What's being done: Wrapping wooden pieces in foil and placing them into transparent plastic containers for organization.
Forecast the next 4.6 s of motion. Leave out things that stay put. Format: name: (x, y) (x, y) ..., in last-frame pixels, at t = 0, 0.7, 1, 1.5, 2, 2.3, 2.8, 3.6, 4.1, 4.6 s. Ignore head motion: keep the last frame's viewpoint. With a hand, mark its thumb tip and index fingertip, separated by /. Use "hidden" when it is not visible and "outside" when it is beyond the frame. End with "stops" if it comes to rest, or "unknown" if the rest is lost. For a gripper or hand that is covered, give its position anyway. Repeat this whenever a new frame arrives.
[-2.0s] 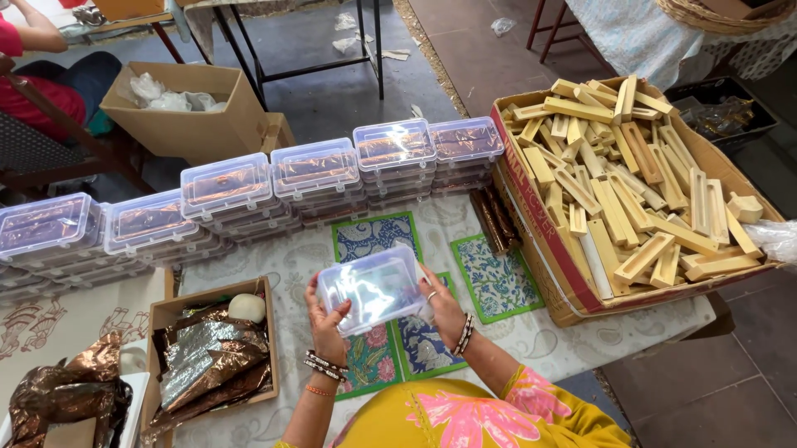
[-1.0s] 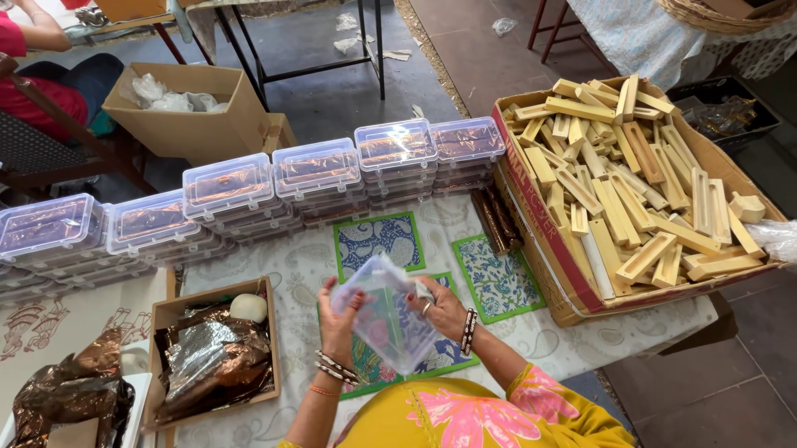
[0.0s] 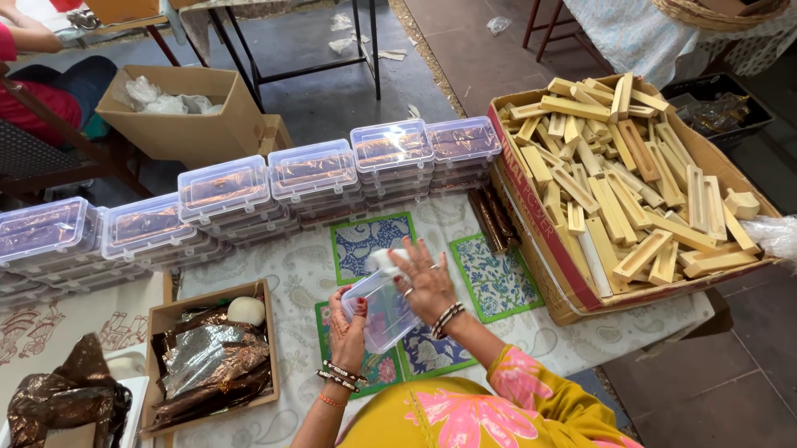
clear plastic hinged container: (384, 311) (393, 314) (386, 310) (407, 311) (370, 286) (413, 307) (374, 289) (381, 291) (393, 300) (395, 299)
white wiping cloth: (386, 260) (398, 255) (395, 256) (410, 248) (426, 275) (421, 242) (415, 296) (436, 253) (400, 254) (411, 248)
left hand: (362, 298)/(352, 287) (360, 301)/(355, 291) (341, 299)/(345, 290) (360, 303)/(371, 297) (327, 292)/(327, 285) (396, 323)/(384, 296) (364, 300)/(328, 278) (344, 295)/(348, 282) (370, 299)/(365, 291) (362, 300)/(346, 273)
right hand: (395, 283)/(390, 255) (407, 271)/(403, 249) (420, 263)/(408, 255) (445, 246)/(422, 250) (429, 268)/(412, 264) (441, 254)/(427, 250) (405, 303)/(400, 289) (445, 250)/(438, 253) (405, 270)/(405, 247) (434, 256)/(416, 256)

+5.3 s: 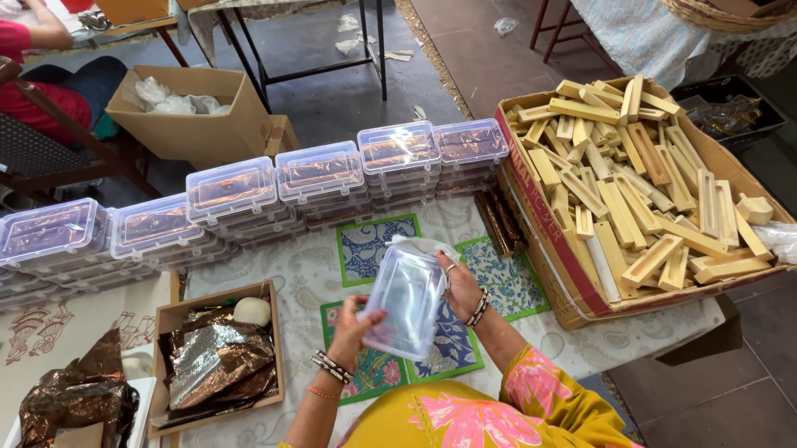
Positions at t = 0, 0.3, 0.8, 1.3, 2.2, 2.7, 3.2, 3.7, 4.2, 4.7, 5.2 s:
clear plastic hinged container: (405, 302) (391, 299) (409, 326) (399, 295) (396, 301) (411, 303) (390, 293) (383, 288) (383, 323) (380, 318) (386, 316)
white wiping cloth: (423, 248) (423, 281) (423, 288) (390, 304) (424, 254) (435, 267) (436, 308) (440, 291) (423, 327) (414, 301) (421, 301)
left hand: (380, 314)/(370, 299) (386, 311)/(369, 291) (374, 314)/(367, 288) (368, 296)/(354, 283) (363, 300)/(348, 282) (375, 302)/(362, 274) (351, 292)/(341, 274) (347, 288)/(334, 271) (359, 314)/(342, 303) (379, 330)/(345, 296) (385, 339)/(361, 306)
right hand: (438, 257)/(424, 257) (419, 282)/(403, 280) (416, 298)/(411, 289) (393, 310)/(393, 286) (424, 264)/(422, 248) (452, 261)/(429, 258) (442, 281)/(417, 282) (445, 277)/(433, 269) (413, 333)/(412, 318) (410, 333)/(410, 318) (414, 322)/(424, 320)

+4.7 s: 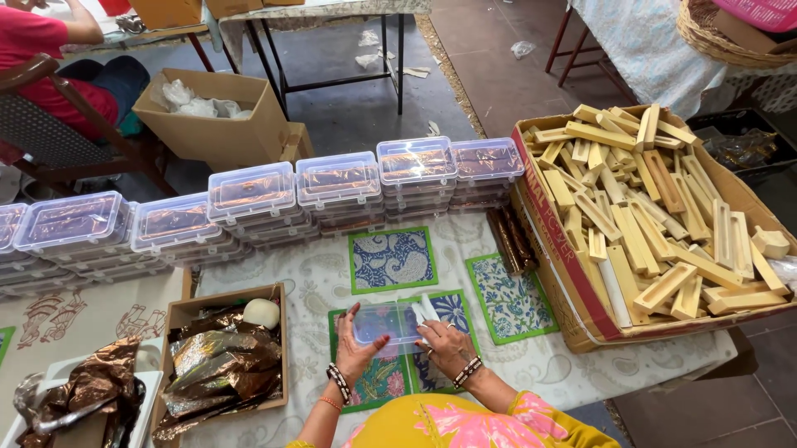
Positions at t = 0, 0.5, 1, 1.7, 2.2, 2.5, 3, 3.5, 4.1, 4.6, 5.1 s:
clear plastic hinged container: (390, 326) (396, 324) (401, 324) (401, 338) (399, 303) (400, 309) (402, 322) (402, 324) (403, 322) (390, 325) (361, 319)
white wiping cloth: (425, 311) (432, 312) (431, 310) (430, 322) (412, 340) (408, 358) (406, 370) (401, 375) (409, 356) (419, 339) (601, 283)
left hand: (388, 338)/(356, 302) (393, 348)/(372, 312) (387, 349)/(369, 316) (373, 336)/(361, 327) (397, 334)/(370, 303) (397, 335)/(372, 308) (392, 340)/(373, 320) (396, 347)/(366, 316) (399, 360)/(384, 325) (366, 343)/(365, 331) (349, 342)/(347, 342)
right hand: (419, 344)/(420, 328) (424, 332)/(434, 331) (426, 328)/(434, 328) (437, 346)/(443, 344) (416, 329)/(416, 334) (415, 334)/(419, 347) (412, 344)/(422, 357) (410, 347)/(412, 360) (409, 336)/(407, 344) (443, 314)/(439, 331) (621, 281)/(638, 280)

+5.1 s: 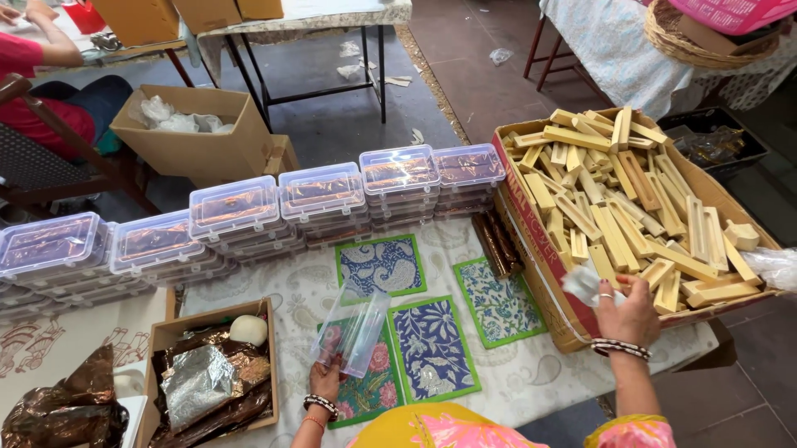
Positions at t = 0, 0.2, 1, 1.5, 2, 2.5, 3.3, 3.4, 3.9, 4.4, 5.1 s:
clear plastic hinged container: (351, 331) (352, 329) (348, 333) (348, 335) (353, 334) (365, 329) (374, 330) stops
white wiping cloth: (584, 285) (589, 280) (591, 286) (590, 286) (604, 291) stops
left hand: (340, 355)/(338, 355) (341, 354)/(335, 360) (337, 357)/(333, 367) (339, 357)/(339, 349) (329, 353)/(330, 342) (338, 332)/(350, 319) (352, 339)/(338, 323) (352, 345)/(344, 320) (355, 344)/(338, 313) stops
right hand: (603, 282)/(619, 282) (589, 298)/(596, 299) (598, 316)/(594, 303) (586, 302)/(605, 286) (584, 294)/(594, 297) (447, 312)/(449, 287) (406, 333)/(404, 311) (410, 326)/(409, 305) (487, 264)/(494, 255) (499, 266)/(499, 256) (498, 277)/(499, 256)

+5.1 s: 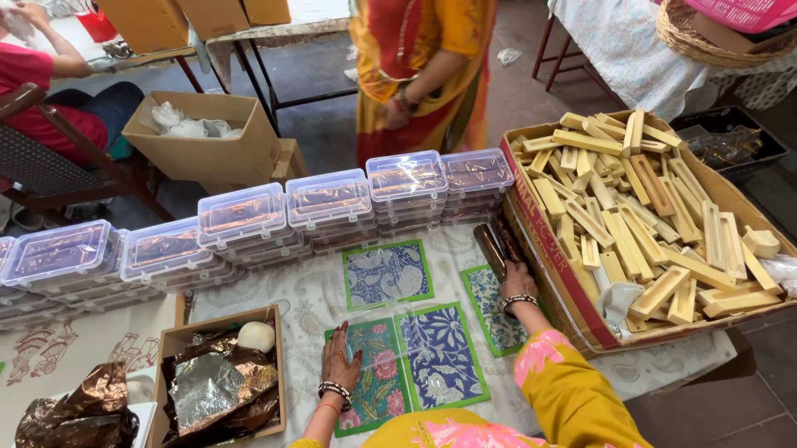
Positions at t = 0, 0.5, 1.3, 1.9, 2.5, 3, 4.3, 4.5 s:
copper foil-wrapped wooden piece: (491, 251) (494, 250) (487, 253) (481, 256) (377, 320) (385, 339) (379, 335) (380, 344)
left hand: (360, 350)/(344, 319) (360, 350)/(344, 318) (357, 351)/(341, 320) (355, 353)/(369, 335) (358, 351)/(349, 327) (364, 346)/(362, 327) (356, 341)/(349, 329) (353, 356)/(339, 337)
right hand: (505, 281)/(507, 259) (498, 279)/(507, 259) (493, 284)/(507, 264) (490, 277)/(494, 266) (413, 332)/(402, 320) (419, 334)/(404, 325) (408, 335)/(401, 320) (406, 337)/(399, 323)

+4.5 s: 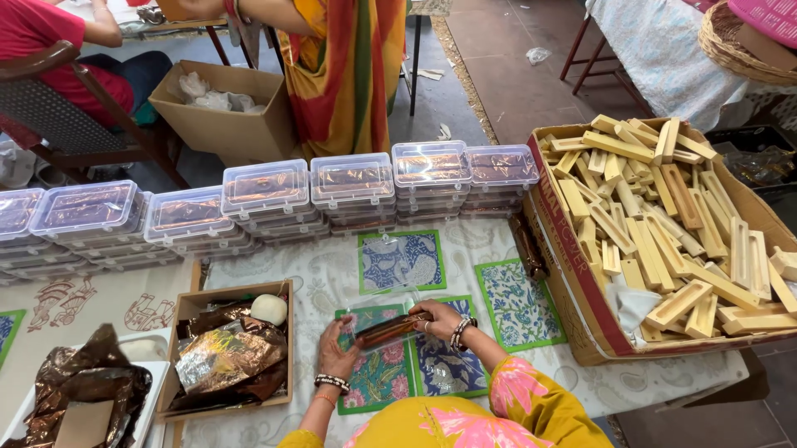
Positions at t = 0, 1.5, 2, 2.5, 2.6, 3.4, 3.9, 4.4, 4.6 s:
copper foil-wrapped wooden piece: (528, 246) (524, 238) (527, 240) (525, 237) (524, 236) (517, 245) (516, 245) (464, 241) (416, 266)
left hand: (363, 338)/(351, 318) (355, 347)/(344, 317) (356, 343)/(345, 317) (355, 342)/(344, 318) (355, 342)/(344, 318) (355, 339)/(346, 316) (350, 341)/(346, 316) (353, 325)/(340, 304) (361, 309)/(346, 287)
right hand: (416, 324)/(410, 310) (507, 269)/(511, 255) (531, 271)/(531, 258) (532, 261)/(532, 257) (532, 259)/(532, 256) (529, 267)/(530, 251) (520, 278)/(529, 255) (480, 273)/(480, 258) (452, 295)/(443, 278)

